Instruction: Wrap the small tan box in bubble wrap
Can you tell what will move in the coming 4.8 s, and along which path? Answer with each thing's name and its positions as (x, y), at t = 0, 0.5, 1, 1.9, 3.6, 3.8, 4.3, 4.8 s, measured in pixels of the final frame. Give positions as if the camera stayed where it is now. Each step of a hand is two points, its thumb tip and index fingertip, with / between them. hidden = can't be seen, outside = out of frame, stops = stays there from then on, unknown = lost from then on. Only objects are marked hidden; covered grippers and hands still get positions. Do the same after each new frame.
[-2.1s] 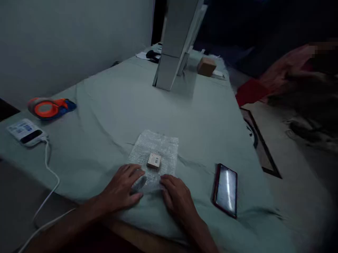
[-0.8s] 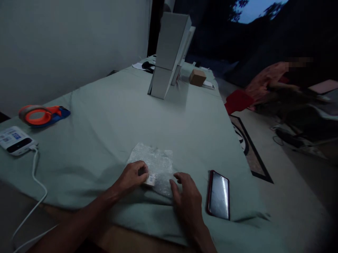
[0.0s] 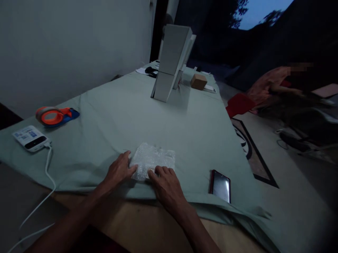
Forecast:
bubble wrap sheet: (153, 162) (156, 161) (162, 169) (162, 172) (162, 170) (162, 169) (161, 167) (157, 164)
left hand: (134, 164)/(131, 152) (141, 165)/(138, 166) (147, 173)/(153, 172) (155, 185)/(157, 178) (154, 184)/(160, 177) (155, 185)/(161, 176) (157, 181)/(161, 178) (155, 181)/(161, 177)
right hand: (154, 179)/(149, 174) (152, 178)/(147, 172) (175, 198)/(170, 180) outside (217, 228)/(209, 216) (176, 188)/(177, 178) (167, 176)/(176, 164) (160, 170)/(167, 162)

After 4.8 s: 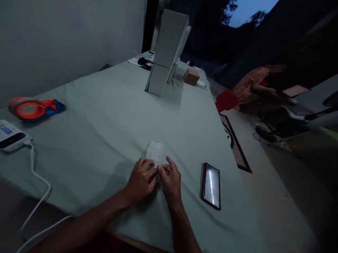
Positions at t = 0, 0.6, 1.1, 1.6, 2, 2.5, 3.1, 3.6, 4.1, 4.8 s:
bubble wrap sheet: (155, 159) (155, 159) (155, 158) (155, 159) (155, 158) (154, 167) (152, 174) (151, 173) (153, 172) (153, 170)
left hand: (154, 175)/(160, 172) (148, 174)/(155, 159) (150, 168)/(155, 160) (150, 171)/(159, 162) (150, 170)/(156, 163) (149, 169)/(152, 161) (149, 171)/(150, 167) (149, 173)/(152, 158) (153, 171)/(152, 153) (153, 168)/(154, 154)
right hand: (159, 165)/(165, 156) (155, 174)/(160, 158) (156, 178)/(158, 158) (157, 158)/(160, 153) (157, 156)/(158, 150) (157, 159)/(153, 157) (155, 183)/(152, 167) (159, 168)/(159, 177) (158, 169)/(155, 167) (156, 171)/(155, 166)

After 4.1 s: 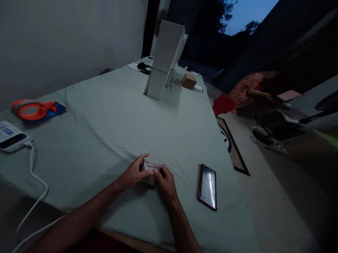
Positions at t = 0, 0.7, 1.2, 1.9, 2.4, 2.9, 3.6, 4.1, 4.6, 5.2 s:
left hand: (150, 171)/(150, 154) (150, 168)/(151, 155) (150, 166)/(149, 152) (150, 165)/(150, 151) (149, 164)/(150, 153) (148, 163)/(149, 154) (146, 170)/(148, 158) (145, 169)/(149, 161) (146, 171)/(151, 169) (144, 170)/(143, 156)
right hand: (155, 169)/(153, 167) (153, 171)/(153, 167) (155, 166)/(152, 163) (154, 160)/(153, 163) (153, 165)/(150, 167) (149, 175)/(149, 166) (150, 174)/(149, 167) (149, 174)/(148, 167) (153, 175)/(153, 166) (152, 182)/(158, 155)

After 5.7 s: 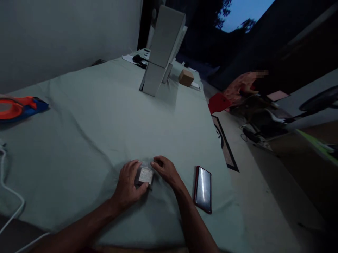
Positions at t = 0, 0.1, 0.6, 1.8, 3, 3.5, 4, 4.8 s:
small tan box: (146, 176) (146, 177) (148, 173) (147, 179) (151, 178) (147, 176) (146, 176) (175, 171)
bubble wrap sheet: (146, 174) (146, 174) (149, 171) (151, 173) (155, 173) (153, 168) (147, 178) (144, 175)
left hand: (144, 181)/(142, 163) (145, 183)/(145, 165) (141, 182)/(147, 169) (138, 169)/(139, 168) (138, 174)/(152, 159) (135, 180)/(144, 161) (134, 190)/(142, 172) (149, 199)/(149, 167)
right hand: (152, 164)/(152, 161) (149, 165)/(150, 164) (156, 158)/(156, 162) (164, 161)/(163, 155) (166, 165)/(162, 157) (156, 180)/(152, 171) (153, 187)/(154, 182) (173, 177)/(177, 165)

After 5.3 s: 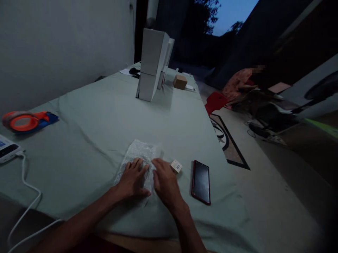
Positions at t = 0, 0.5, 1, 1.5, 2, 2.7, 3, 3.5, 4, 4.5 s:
small tan box: (176, 167) (176, 167) (174, 167) (158, 163) (151, 166) (145, 169) stops
bubble wrap sheet: (142, 169) (144, 170) (141, 171) (141, 171) (146, 171) (144, 171) (144, 172) (140, 168) (141, 163) (145, 161)
left hand: (148, 193)/(149, 166) (145, 193)/(148, 168) (152, 204)/(157, 179) (154, 202)/(160, 176) (139, 190)/(142, 167) (138, 191)/(141, 166) (139, 191)/(141, 166) (119, 202)/(134, 183) (134, 179)/(137, 178) (143, 165)/(145, 165)
right hand: (159, 170)/(153, 161) (162, 174)/(158, 172) (172, 171)/(173, 161) (160, 169)/(162, 158) (150, 169)/(152, 162) (147, 174)/(148, 163) (147, 175)/(147, 165) (152, 194)/(154, 176) (154, 182)/(153, 183) (158, 169)/(158, 173)

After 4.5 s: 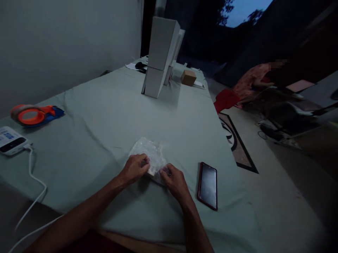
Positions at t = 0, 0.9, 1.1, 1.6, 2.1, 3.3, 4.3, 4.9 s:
bubble wrap sheet: (148, 160) (150, 164) (149, 160) (150, 160) (149, 161) (155, 162) (157, 165) (154, 162)
left hand: (147, 165)/(149, 165) (146, 170)/(148, 171) (146, 170)/(148, 171) (140, 171)/(142, 166) (132, 168)/(130, 155) (147, 168)/(144, 167) (150, 181)/(156, 178) (150, 180)/(156, 176)
right hand: (162, 170)/(162, 174) (164, 175)/(164, 169) (156, 179)/(152, 174) (149, 183)/(147, 178) (148, 181)/(145, 175) (151, 184)/(147, 178) (163, 178)/(172, 167) (158, 172)/(164, 162)

